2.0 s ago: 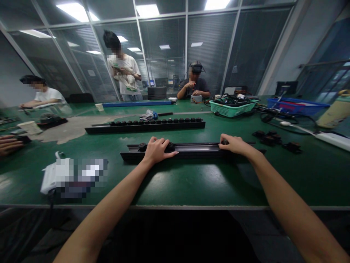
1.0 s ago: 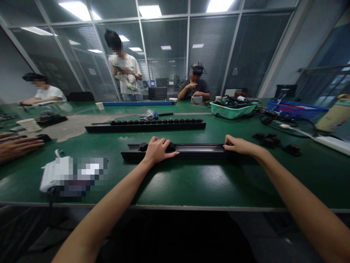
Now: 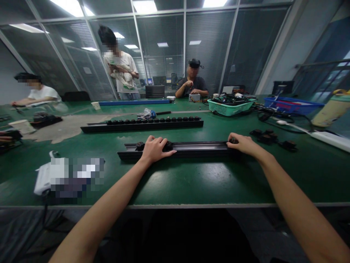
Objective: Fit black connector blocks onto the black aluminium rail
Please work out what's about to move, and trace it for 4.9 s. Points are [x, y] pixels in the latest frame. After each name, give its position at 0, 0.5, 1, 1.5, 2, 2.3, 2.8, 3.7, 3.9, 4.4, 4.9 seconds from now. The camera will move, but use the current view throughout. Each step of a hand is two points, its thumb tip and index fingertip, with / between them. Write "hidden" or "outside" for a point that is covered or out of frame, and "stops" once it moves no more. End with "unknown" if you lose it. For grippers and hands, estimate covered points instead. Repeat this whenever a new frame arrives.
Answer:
black connector block: [233, 141] [241, 140] [262, 144] [281, 147] [275, 147] stops
black connector block: [170, 146] [170, 146] [170, 146] [170, 146] [170, 146] [170, 146] [169, 145] [200, 143] [199, 143] [212, 143] [215, 143]
black connector block: hidden hidden hidden hidden hidden hidden [160, 147] [180, 146] stops
row of black connector blocks: [148, 147] [148, 147] [148, 147] [148, 147] [148, 147] [148, 147] [154, 147] [164, 147] stops
left hand: [175, 152]/[166, 145] [175, 151]/[166, 145] [175, 152]/[166, 145] [175, 152]/[166, 145] [175, 151]/[165, 145] [171, 150]/[161, 142] [162, 139]/[150, 142] [176, 153]/[174, 142] stops
right hand: [228, 144]/[230, 143] [235, 143]/[238, 143] unknown

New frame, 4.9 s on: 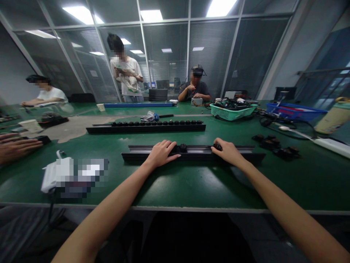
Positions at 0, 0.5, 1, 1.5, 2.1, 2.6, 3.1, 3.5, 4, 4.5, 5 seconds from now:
black connector block: [218, 147] [226, 146] [233, 145] [240, 144] [256, 144] [269, 144] [279, 154] stops
right hand: [212, 148]/[214, 147] [220, 148]/[223, 147] [228, 148]/[231, 147] [233, 148]/[237, 147] [248, 147]/[253, 146] [263, 146]/[267, 145] [275, 146]/[277, 143] [193, 149]/[193, 143] [179, 149]/[181, 146] stops

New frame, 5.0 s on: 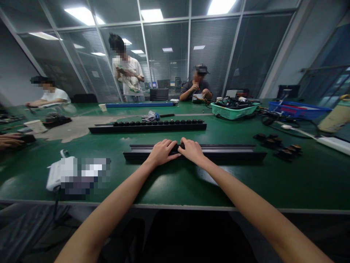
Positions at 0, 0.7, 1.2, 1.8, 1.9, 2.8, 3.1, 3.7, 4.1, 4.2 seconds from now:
black connector block: [182, 146] [184, 146] [187, 146] [189, 146] [190, 146] [195, 145] [195, 145] [198, 145] stops
right hand: [180, 147]/[181, 145] [182, 147]/[183, 145] [184, 147]/[185, 145] [186, 147]/[188, 145] [186, 148]/[188, 146] [191, 148]/[193, 146] [193, 148]/[194, 145] [195, 148]/[196, 145] stops

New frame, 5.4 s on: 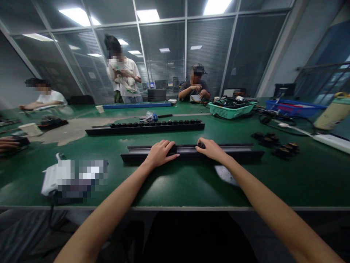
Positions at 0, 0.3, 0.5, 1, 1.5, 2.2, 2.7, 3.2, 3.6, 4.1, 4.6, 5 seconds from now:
black connector block: [201, 145] [203, 145] [205, 144] [206, 144] [209, 144] [209, 144] [213, 144] [213, 144] [215, 145] [218, 145] [222, 144] [225, 144]
right hand: [197, 147]/[198, 146] [199, 147]/[201, 146] [200, 147]/[202, 146] [201, 148]/[203, 146] [204, 147]/[205, 146] [205, 148]/[206, 146] [208, 148]/[210, 146] [210, 149]/[210, 146] [209, 147]/[211, 147] [213, 146]/[214, 146] [215, 147]/[217, 146] [218, 147]/[219, 146]

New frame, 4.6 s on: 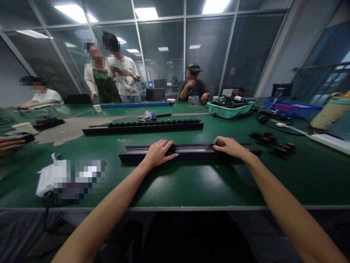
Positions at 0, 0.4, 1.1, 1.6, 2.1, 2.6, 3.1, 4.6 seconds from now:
black connector block: [220, 144] [223, 143] [225, 144] [226, 144] [229, 143] [230, 143] [233, 143] [239, 142]
right hand: [213, 147]/[215, 146] [216, 147]/[217, 146] [219, 147]/[220, 146] [221, 147]/[222, 146] [224, 147]/[224, 146] [225, 147]/[227, 145] [227, 147]/[229, 146] [232, 147]/[234, 145]

